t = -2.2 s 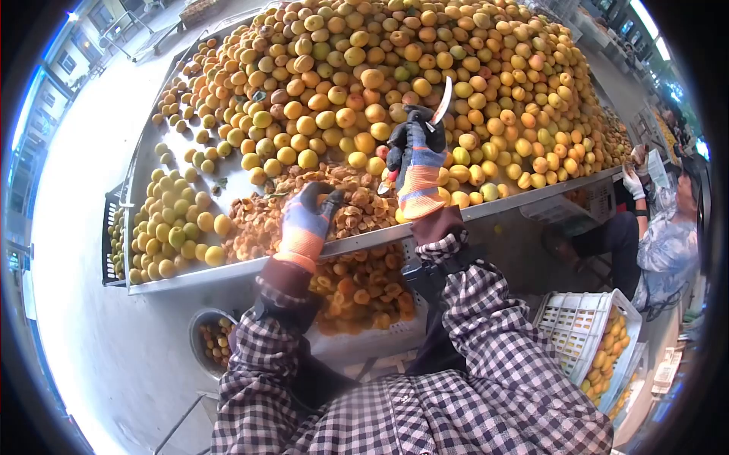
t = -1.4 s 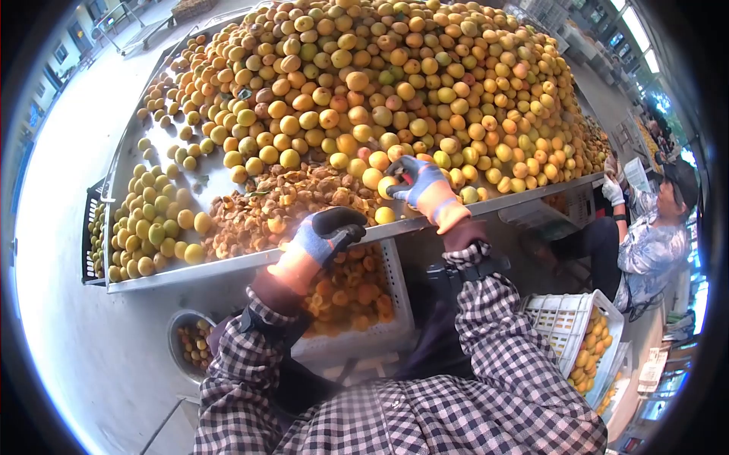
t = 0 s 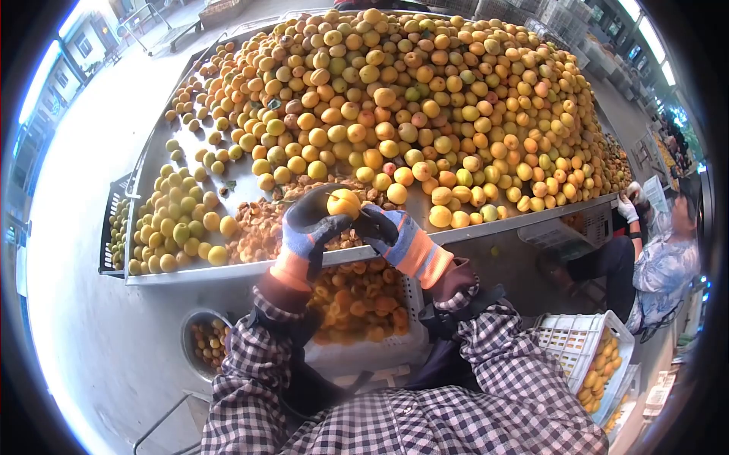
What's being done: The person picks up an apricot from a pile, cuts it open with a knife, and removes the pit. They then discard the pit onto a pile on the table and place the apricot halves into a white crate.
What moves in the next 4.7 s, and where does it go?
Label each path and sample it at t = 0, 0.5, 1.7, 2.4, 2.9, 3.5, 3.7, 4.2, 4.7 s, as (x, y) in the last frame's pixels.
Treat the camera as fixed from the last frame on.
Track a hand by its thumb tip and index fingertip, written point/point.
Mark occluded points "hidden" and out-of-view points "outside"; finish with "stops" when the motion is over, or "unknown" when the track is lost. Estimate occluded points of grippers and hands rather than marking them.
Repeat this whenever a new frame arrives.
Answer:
left hand: (348, 220)/(340, 188) (333, 203)/(352, 191) (335, 197)/(353, 204) (322, 191)/(347, 194) (344, 209)/(337, 191) (343, 209)/(339, 194) (346, 207)/(341, 192) (347, 208)/(342, 192) (345, 216)/(343, 196)
right hand: (359, 236)/(355, 220) (363, 238)/(357, 218) (357, 232)/(358, 216) (343, 227)/(350, 216) (350, 232)/(355, 209) (352, 231)/(355, 215) (353, 226)/(356, 203) (351, 230)/(345, 202) (349, 237)/(350, 196)

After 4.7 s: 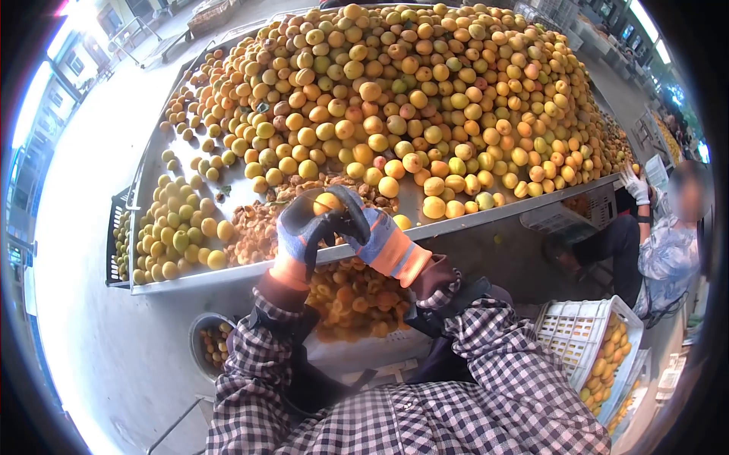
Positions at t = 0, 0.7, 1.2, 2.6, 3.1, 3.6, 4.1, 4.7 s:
curved paring knife: hidden (347, 215) (431, 135) (413, 155) (429, 135) (438, 131) (450, 142) (459, 153)
yellow apricot: (327, 204) (294, 202) (345, 222) hidden (321, 205) (347, 234) hidden hidden
left hand: (330, 213)/(330, 193) (311, 218)/(312, 207) (354, 232)/(355, 207) (365, 231)/(364, 210) (331, 209)/(324, 194) (354, 246)/(347, 223) (351, 295)/(350, 285) (367, 273)/(369, 261)
right hand: (338, 234)/(336, 193) (352, 238)/(335, 217) (396, 153)/(385, 148) (394, 155)/(387, 158) (411, 140)/(398, 139) (422, 141)/(412, 139) (437, 165)/(442, 160) (457, 189)/(464, 171)

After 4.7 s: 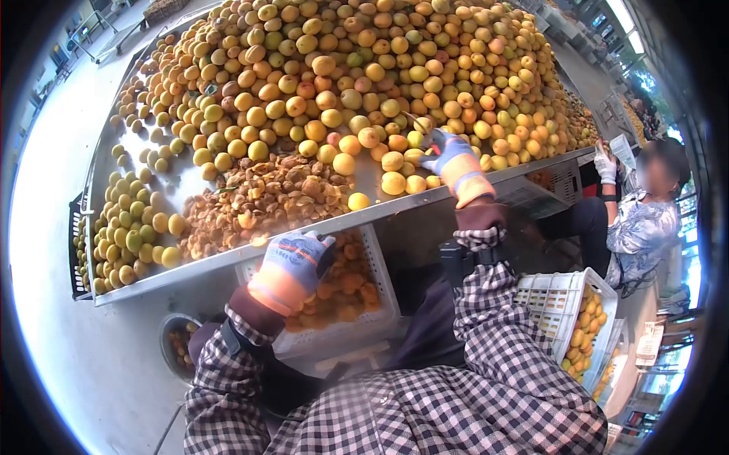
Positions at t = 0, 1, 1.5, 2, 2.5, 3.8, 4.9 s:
curved paring knife: (420, 125) (345, 145) (315, 189) (310, 191) hidden hidden (316, 157)
yellow apricot: (416, 184) (323, 188) (301, 187) (295, 187) (291, 183) (280, 179) (270, 182)
left hand: (328, 258)/(329, 244) (332, 206)/(313, 170) (309, 207)/(294, 169) (298, 201)/(293, 174) (278, 186)/(306, 173) (260, 174)/(291, 176) (266, 184)/(270, 159)
right hand: (419, 163)/(426, 144) (327, 200)/(332, 169) (330, 213)/(324, 197) (315, 223)/(308, 196) (311, 220)/(303, 197) (284, 205)/(292, 188) (307, 194)/(305, 158)

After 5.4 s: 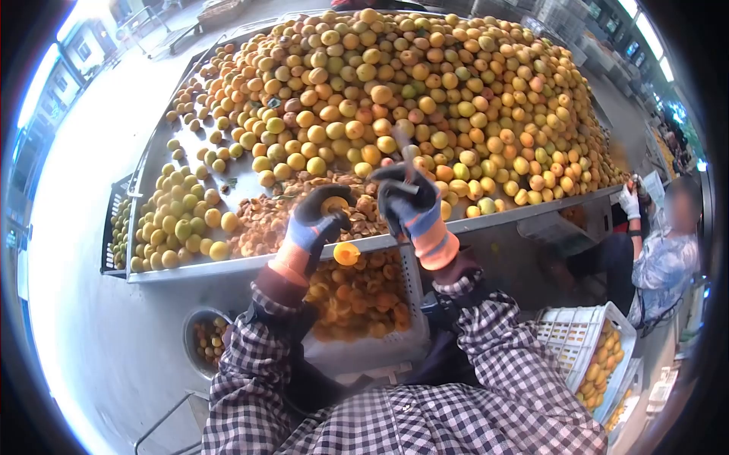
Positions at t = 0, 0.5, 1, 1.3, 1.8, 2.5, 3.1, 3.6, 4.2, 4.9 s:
curved paring knife: (408, 162) (452, 150) (431, 139) (444, 143) (442, 155) (440, 179) (393, 175) (368, 201) (366, 209) hidden
yellow apricot: (335, 207) (372, 223) hidden hidden hidden hidden hidden hidden hidden hidden
yellow apricot: (444, 210) (444, 210) (444, 210) (444, 210) (444, 210) (438, 209) (363, 203) (350, 197) (348, 202) (340, 200)
left hand: (346, 214)/(347, 193) (383, 233)/(385, 212) (370, 228)/(372, 213) (375, 225)/(382, 210) (369, 211)/(373, 197) (390, 252)/(395, 241) (379, 221)/(363, 183) (364, 217)/(346, 178) (360, 217)/(346, 183) (338, 198)/(355, 197)
right hand: (382, 191)/(378, 174) (413, 161)/(402, 150) (402, 157)/(398, 145) (423, 146)/(409, 148) (423, 149)/(413, 158) (437, 210)/(451, 188) (387, 202)/(384, 190) (378, 229)/(373, 206) (364, 230)/(358, 215) (360, 229)/(355, 210)

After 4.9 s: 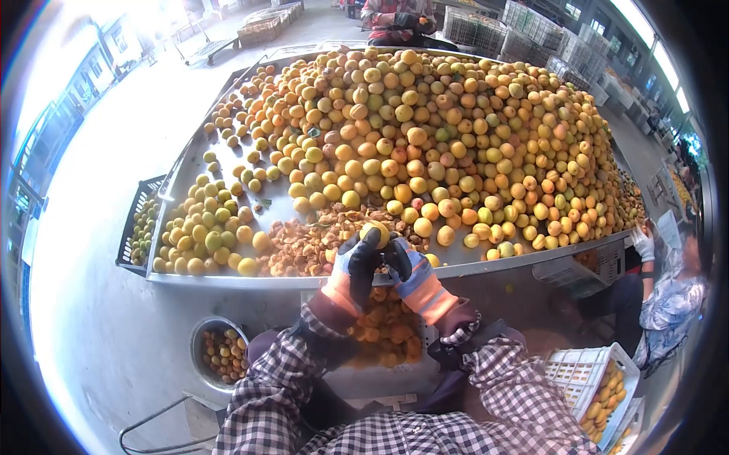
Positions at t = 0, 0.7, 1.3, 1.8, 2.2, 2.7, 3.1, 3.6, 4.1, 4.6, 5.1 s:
curved paring knife: hidden hidden hidden hidden hidden hidden (416, 210) (403, 228) (402, 233) (491, 188) (472, 192)
yellow apricot: (375, 234) (377, 234) (374, 227) (377, 230) (376, 229) (379, 232) (371, 238) (380, 241) (372, 240) (398, 258) (399, 258)
left hand: (375, 233)/(389, 233) (386, 246)/(378, 219) (372, 223)/(383, 224) (377, 230)/(378, 222) (381, 228)/(379, 214) (382, 240)/(379, 216) (376, 241)/(375, 213) (391, 248)/(384, 216) (376, 246)/(376, 227) (409, 269)/(410, 247) (412, 267)/(413, 250)
right hand: (390, 262)/(387, 245) (391, 258)/(392, 241) (377, 256)/(384, 245) (381, 255)/(394, 219) (381, 254)/(382, 219) (379, 256)/(386, 221) (405, 238)/(405, 213) (391, 240)/(394, 221) (397, 240)/(400, 225) (459, 194)/(452, 188) (436, 205)/(428, 196)

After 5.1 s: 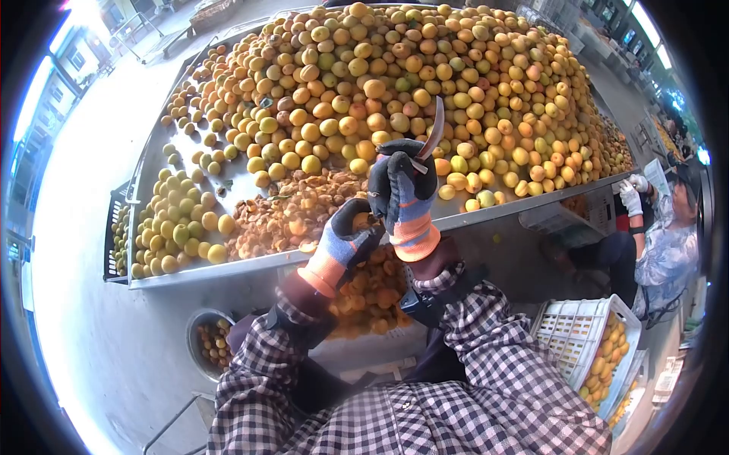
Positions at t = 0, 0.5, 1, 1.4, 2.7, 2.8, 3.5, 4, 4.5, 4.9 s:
curved paring knife: (433, 136) (419, 140) (439, 129) (446, 127) (369, 191) (361, 195) (349, 207) hidden hidden hidden
yellow apricot: (363, 222) (352, 226) (341, 231) (331, 235) hidden hidden hidden hidden hidden hidden
left hand: (379, 230)/(378, 210) (370, 227)/(370, 207) (335, 191)/(329, 183) (341, 212)/(347, 204) (347, 216)/(332, 178) (346, 218)/(332, 177) (345, 224)/(336, 186) (333, 199)/(348, 185) (321, 192)/(345, 184) (327, 190)/(354, 198)
right hand: (391, 156)/(382, 147) (398, 142)/(385, 150) (414, 130)/(403, 147) (429, 149)/(430, 149) (370, 206)/(363, 192) (369, 214)/(362, 198) (354, 232)/(351, 218) (355, 227)/(344, 208) (353, 225)/(349, 204) (346, 222)/(344, 207)

